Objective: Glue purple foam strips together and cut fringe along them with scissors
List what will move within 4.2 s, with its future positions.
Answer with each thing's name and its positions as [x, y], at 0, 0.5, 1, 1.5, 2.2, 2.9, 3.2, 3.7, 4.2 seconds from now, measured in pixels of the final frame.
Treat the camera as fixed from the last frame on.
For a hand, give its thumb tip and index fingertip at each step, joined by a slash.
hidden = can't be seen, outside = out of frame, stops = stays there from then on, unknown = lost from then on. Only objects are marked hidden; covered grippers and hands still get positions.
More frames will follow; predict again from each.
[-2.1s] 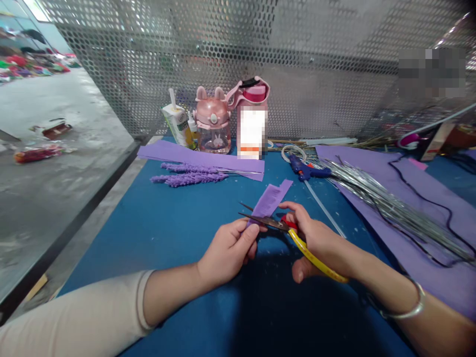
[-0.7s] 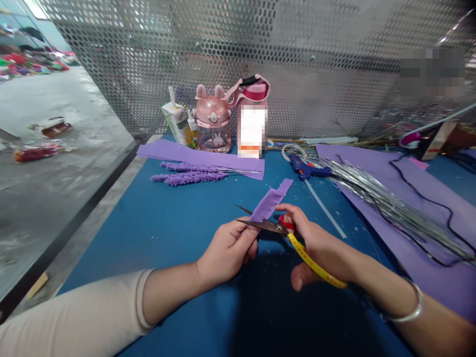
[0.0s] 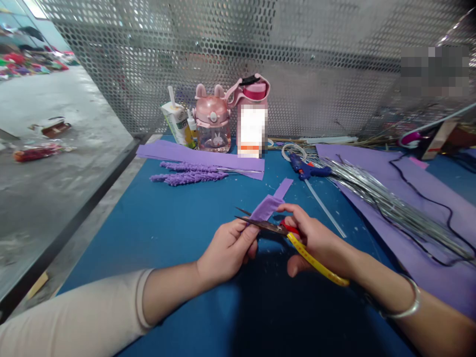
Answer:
left hand: [258, 226]/[255, 253] [258, 225]/[255, 251] [259, 227]/[265, 235] [259, 224]/[256, 248] [257, 225]/[254, 253] [258, 224]/[259, 240] [257, 221]/[254, 246] [258, 224]/[257, 245] [256, 225]/[254, 251]
right hand: [280, 272]/[276, 212] [278, 260]/[276, 214] [289, 278]/[280, 206] [288, 280]/[279, 207] [279, 266]/[276, 212] [281, 244]/[278, 215] [284, 264]/[279, 206] [285, 278]/[278, 205] [280, 265]/[276, 211]

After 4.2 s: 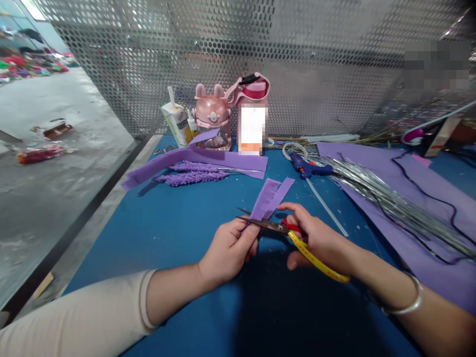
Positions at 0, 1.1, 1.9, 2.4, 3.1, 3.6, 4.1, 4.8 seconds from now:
yellow-handled scissors: [292, 235] [289, 236] [290, 228] [289, 226] [289, 228] [290, 222] [285, 226] [284, 225]
fringed purple foam strip: [260, 209] [255, 214] [259, 199] [252, 202] [258, 204] stops
left hand: [258, 225]/[256, 251] [258, 227]/[256, 243] [261, 216]/[265, 226] [253, 211]/[257, 223] [258, 216]/[262, 229] [257, 216]/[264, 226] [260, 218]/[265, 227] [259, 218]/[263, 230]
right hand: [282, 264]/[278, 210] [279, 253]/[276, 222] [280, 245]/[277, 227] [282, 261]/[275, 216] [286, 268]/[271, 217] [293, 261]/[271, 218] [281, 265]/[266, 223] [277, 261]/[269, 227]

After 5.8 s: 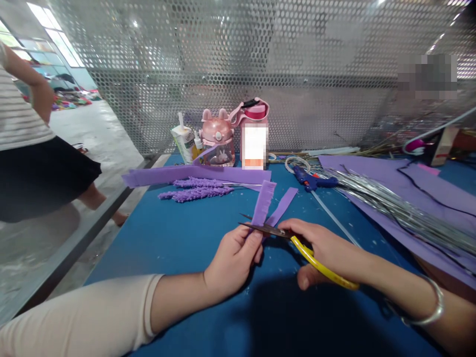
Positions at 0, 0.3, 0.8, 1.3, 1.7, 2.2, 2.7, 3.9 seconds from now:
left hand: [262, 229]/[266, 245] [263, 232]/[268, 246] [263, 232]/[267, 247] [263, 232]/[265, 248] [262, 231]/[269, 242] [259, 228]/[264, 239] [260, 229]/[265, 244] [262, 231]/[264, 257]
right hand: [295, 291]/[276, 235] [294, 287]/[278, 241] [290, 278]/[279, 242] [287, 269]/[279, 242] [286, 258]/[281, 241] [296, 287]/[281, 234] [293, 288]/[279, 234] [287, 274]/[279, 240]

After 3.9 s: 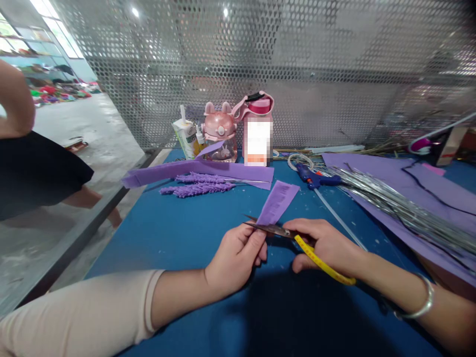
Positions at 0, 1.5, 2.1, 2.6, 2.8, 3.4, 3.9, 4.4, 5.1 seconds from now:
yellow-handled scissors: [297, 238] [314, 213] [310, 216] [310, 216] [309, 216] [311, 215] [309, 216] [308, 217] [298, 237]
fringed purple foam strip: [267, 216] [248, 216] [250, 217] [241, 208] [243, 209] [237, 213] [241, 211] [239, 206] [257, 207]
left hand: [265, 228]/[267, 254] [261, 225]/[258, 223] [265, 228]/[260, 226] [253, 218]/[252, 216] [255, 220]/[255, 217] [247, 208]/[245, 235] [250, 209]/[257, 216] [247, 209]/[253, 212] [255, 219]/[255, 227]
right hand: [289, 271]/[282, 237] [295, 223]/[301, 203] [291, 225]/[297, 204] [292, 225]/[297, 204] [290, 227]/[296, 204] [292, 226]/[297, 204] [291, 228]/[297, 205] [290, 228]/[296, 205] [290, 261]/[283, 229]

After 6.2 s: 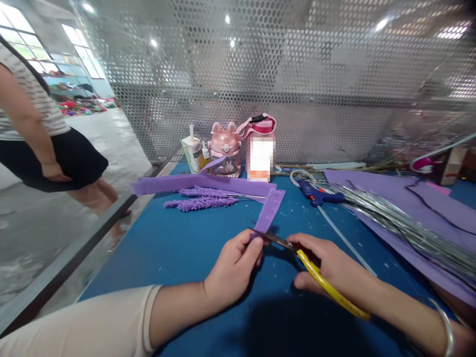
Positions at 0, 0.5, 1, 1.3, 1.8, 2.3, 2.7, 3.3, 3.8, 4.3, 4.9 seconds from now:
yellow-handled scissors: [300, 254] [306, 241] [306, 239] [305, 241] [301, 253] [304, 247] [304, 246] [298, 256] stops
fringed purple foam strip: [263, 224] [251, 228] [250, 221] [248, 218] [260, 222] [262, 232] stops
left hand: [261, 238]/[267, 249] [260, 235]/[252, 257] [250, 229]/[252, 244] [251, 226]/[252, 241] [259, 233]/[264, 244] [265, 239]/[269, 249] [265, 237]/[269, 241] [263, 239]/[268, 245] [265, 242]/[270, 249] [266, 245]/[268, 257] [265, 244]/[267, 254]
right hand: [291, 281]/[286, 247] [293, 256]/[293, 234] [293, 255]/[294, 235] [291, 259]/[292, 235] [294, 279]/[290, 251] [297, 268]/[291, 241] [294, 267]/[292, 241] [289, 289]/[285, 254] [286, 290]/[282, 254] [283, 288]/[277, 254] [287, 291]/[282, 254]

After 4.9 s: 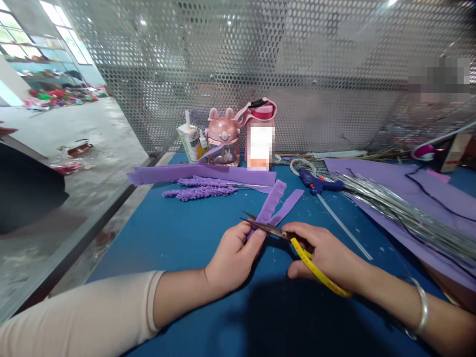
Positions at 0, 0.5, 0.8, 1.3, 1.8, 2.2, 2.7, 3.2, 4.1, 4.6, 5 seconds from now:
yellow-handled scissors: [294, 242] [297, 242] [297, 243] [296, 242] [296, 240] [304, 239] [306, 232] [305, 227] [299, 239] [299, 240] [298, 243]
fringed purple foam strip: [263, 216] [259, 215] [265, 217] [266, 219] [267, 220] [268, 222] [267, 230] [270, 217] [268, 220] [266, 218] [261, 217]
left hand: [264, 230]/[266, 239] [260, 226]/[264, 234] [265, 230]/[266, 242] [264, 230]/[263, 246] [264, 232]/[266, 250] [266, 243]/[264, 231] [274, 253]/[271, 248] [269, 232]/[270, 242] [266, 227]/[268, 246] [264, 229]/[267, 250] [262, 224]/[265, 242]
right hand: [285, 274]/[281, 239] [291, 287]/[283, 233] [291, 285]/[279, 235] [287, 275]/[281, 240] [288, 273]/[284, 246] [296, 272]/[289, 244] [299, 256]/[290, 230] [296, 249]/[290, 227] [290, 266]/[289, 245] [290, 267]/[289, 248] [298, 295]/[284, 235]

